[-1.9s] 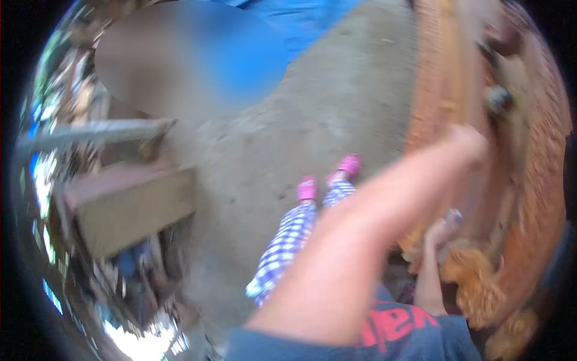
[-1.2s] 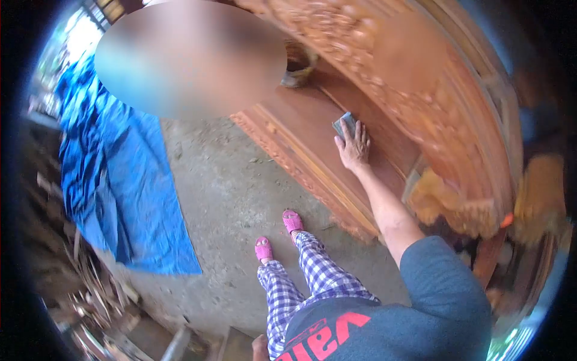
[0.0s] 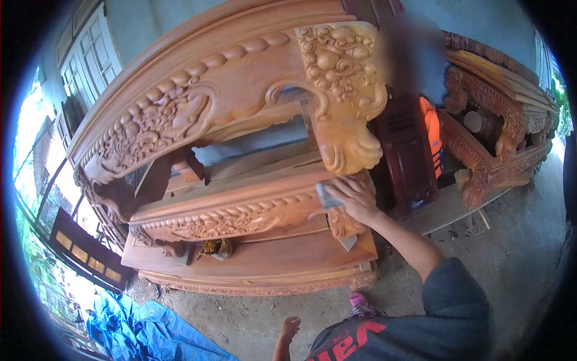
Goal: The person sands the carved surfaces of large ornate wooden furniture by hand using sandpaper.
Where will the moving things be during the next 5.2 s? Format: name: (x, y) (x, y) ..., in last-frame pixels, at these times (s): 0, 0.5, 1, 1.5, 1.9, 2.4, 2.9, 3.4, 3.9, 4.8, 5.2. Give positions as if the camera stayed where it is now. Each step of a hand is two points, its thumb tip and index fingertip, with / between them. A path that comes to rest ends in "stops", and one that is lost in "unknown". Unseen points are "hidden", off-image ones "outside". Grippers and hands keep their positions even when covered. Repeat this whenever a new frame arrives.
folded gray sandpaper: (329, 194) (377, 122) (383, 93) (388, 61) (363, 22) (372, 37) (416, 78) (188, 61) (312, 37) (411, 107) (424, 204)
left hand: (300, 319)/(297, 319) (338, 146)/(311, 129) (279, 151)/(297, 144) (296, 167)/(287, 154) (299, 157)/(291, 149) (306, 152)/(300, 149) (311, 153)/(306, 152) (313, 149)/(309, 152) (311, 154)/(309, 154) (318, 150)/(310, 150) (313, 165)/(317, 171)
right hand: (342, 202)/(329, 186) (381, 126)/(375, 118) (353, 101)/(340, 102) (389, 78)/(392, 61) (372, 32)/(359, 24) (372, 49)/(364, 42) (410, 84)/(406, 74) (208, 62)/(199, 44) (326, 55)/(315, 24) (413, 121)/(411, 104) (427, 213)/(427, 203)

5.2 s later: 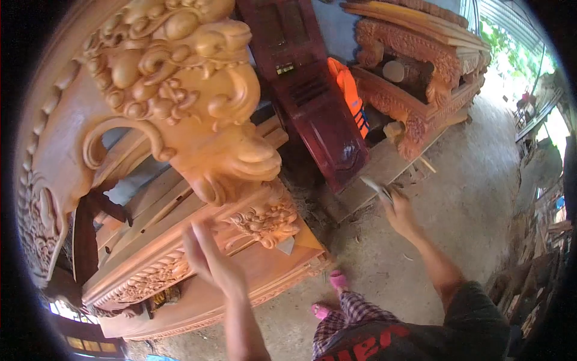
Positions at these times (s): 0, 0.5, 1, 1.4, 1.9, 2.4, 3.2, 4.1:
folded gray sandpaper: (376, 188) (426, 304) (441, 315) (440, 309) (437, 300) hidden hidden (477, 70)
left hand: (195, 224)/(208, 224) (431, 266)/(446, 257) (469, 201)/(481, 201) (481, 197)/(498, 204) (510, 178)/(531, 191) (531, 191)/(526, 185) (392, 129)/(381, 129) (414, 151)/(410, 156)
right hand: (383, 198)/(380, 185) (425, 308)/(427, 308) (441, 314)/(440, 316) (441, 308)/(440, 310) (437, 301)/(437, 300) (455, 249)/(453, 248) (473, 159)/(470, 156) (477, 76)/(479, 66)

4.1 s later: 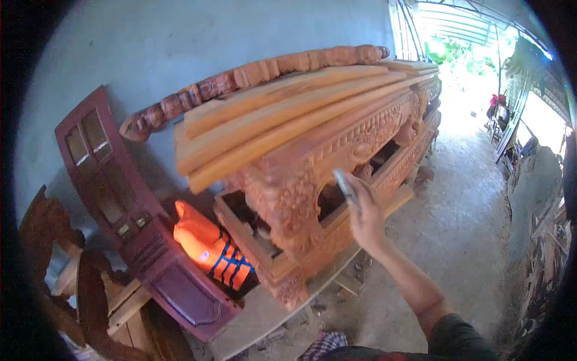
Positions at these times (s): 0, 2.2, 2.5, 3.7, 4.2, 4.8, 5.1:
folded gray sandpaper: (346, 189) hidden (329, 85) (391, 84) (347, 78) (379, 73) (402, 65)

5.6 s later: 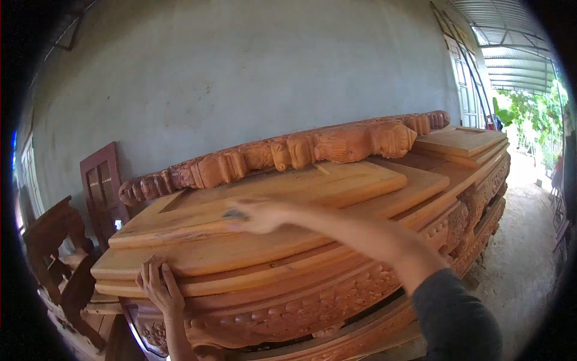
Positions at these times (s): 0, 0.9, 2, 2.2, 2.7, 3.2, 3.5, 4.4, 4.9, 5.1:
folded gray sandpaper: (235, 215) (334, 188) (407, 177) (407, 174) (411, 171) (414, 168) (440, 180) (432, 172) (435, 164) (437, 161)
left hand: (163, 266)/(161, 262) (162, 267)/(161, 262) (201, 257)/(190, 246) (357, 232)/(347, 215) (425, 191)/(419, 176) (408, 180)/(398, 171) (419, 190)/(406, 182) (422, 191)/(410, 182) (424, 192)/(413, 186) (424, 189)/(413, 181)
right hand: (230, 228)/(232, 208) (341, 202)/(332, 184) (411, 180)/(404, 169) (411, 182)/(403, 169) (396, 191)/(382, 187) (424, 168)/(409, 166) (448, 181)/(432, 175) (436, 172)/(427, 167) (420, 164)/(414, 161) (439, 163)/(433, 158)

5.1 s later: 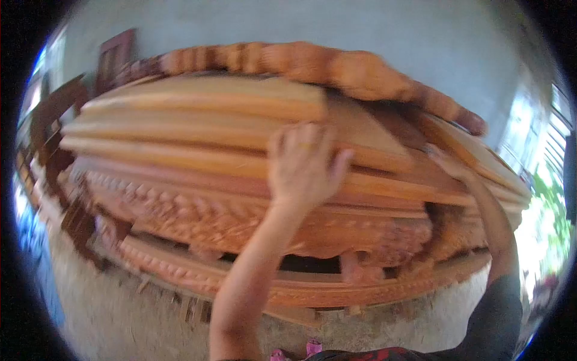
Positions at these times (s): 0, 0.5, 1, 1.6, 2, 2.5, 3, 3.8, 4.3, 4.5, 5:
folded gray sandpaper: (430, 150) (429, 189) (464, 196) (416, 226) (356, 224) (385, 241) (409, 240) (419, 218) (418, 218) (411, 215) (406, 211)
left hand: (344, 151)/(329, 128) (340, 154)/(324, 130) (336, 156)/(323, 130) (331, 156)/(317, 132) (334, 156)/(323, 130) (372, 202)/(372, 169) (383, 236)/(393, 219) (415, 239)/(417, 222) stops
right hand: (430, 154)/(429, 145) (421, 205)/(428, 177) (460, 203)/(462, 190) (411, 235)/(412, 219) (377, 236)/(369, 217) (397, 251)/(396, 232) (418, 248)/(417, 232) (425, 204)/(428, 195) (425, 206)/(426, 199) (419, 204)/(421, 198) (414, 193)/(413, 187)

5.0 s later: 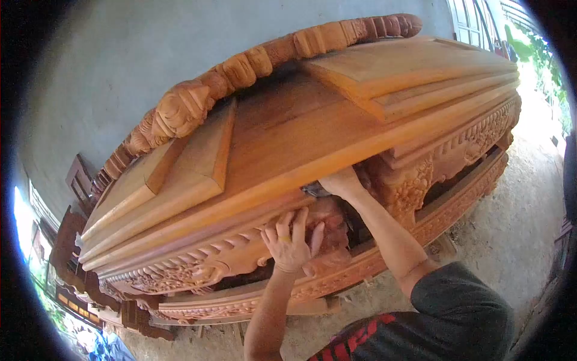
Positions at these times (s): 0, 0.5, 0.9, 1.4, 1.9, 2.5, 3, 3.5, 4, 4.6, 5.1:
folded gray sandpaper: (315, 190) (375, 250) (396, 186) (331, 180) (336, 179) (424, 157) (423, 158) (421, 160) (490, 113) (447, 142) (510, 100)
left hand: (319, 224)/(304, 209) (320, 214)/(316, 207) (344, 197)/(329, 185) (338, 206)/(330, 194) (342, 210)/(332, 195) (352, 206)/(343, 199) (450, 173)/(439, 165) (442, 130)/(428, 130) (353, 348)/(341, 346) (433, 305)/(421, 307) (473, 151)/(469, 136)
right hand: (311, 165)/(313, 157) (378, 250)/(383, 235) (397, 200)/(390, 175) (338, 168)/(336, 155) (349, 176)/(347, 164) (440, 174)/(425, 157) (439, 162)/(435, 145) (422, 168)/(420, 147) (487, 121)/(487, 109) (452, 147)/(445, 134) (512, 103)/(510, 95)

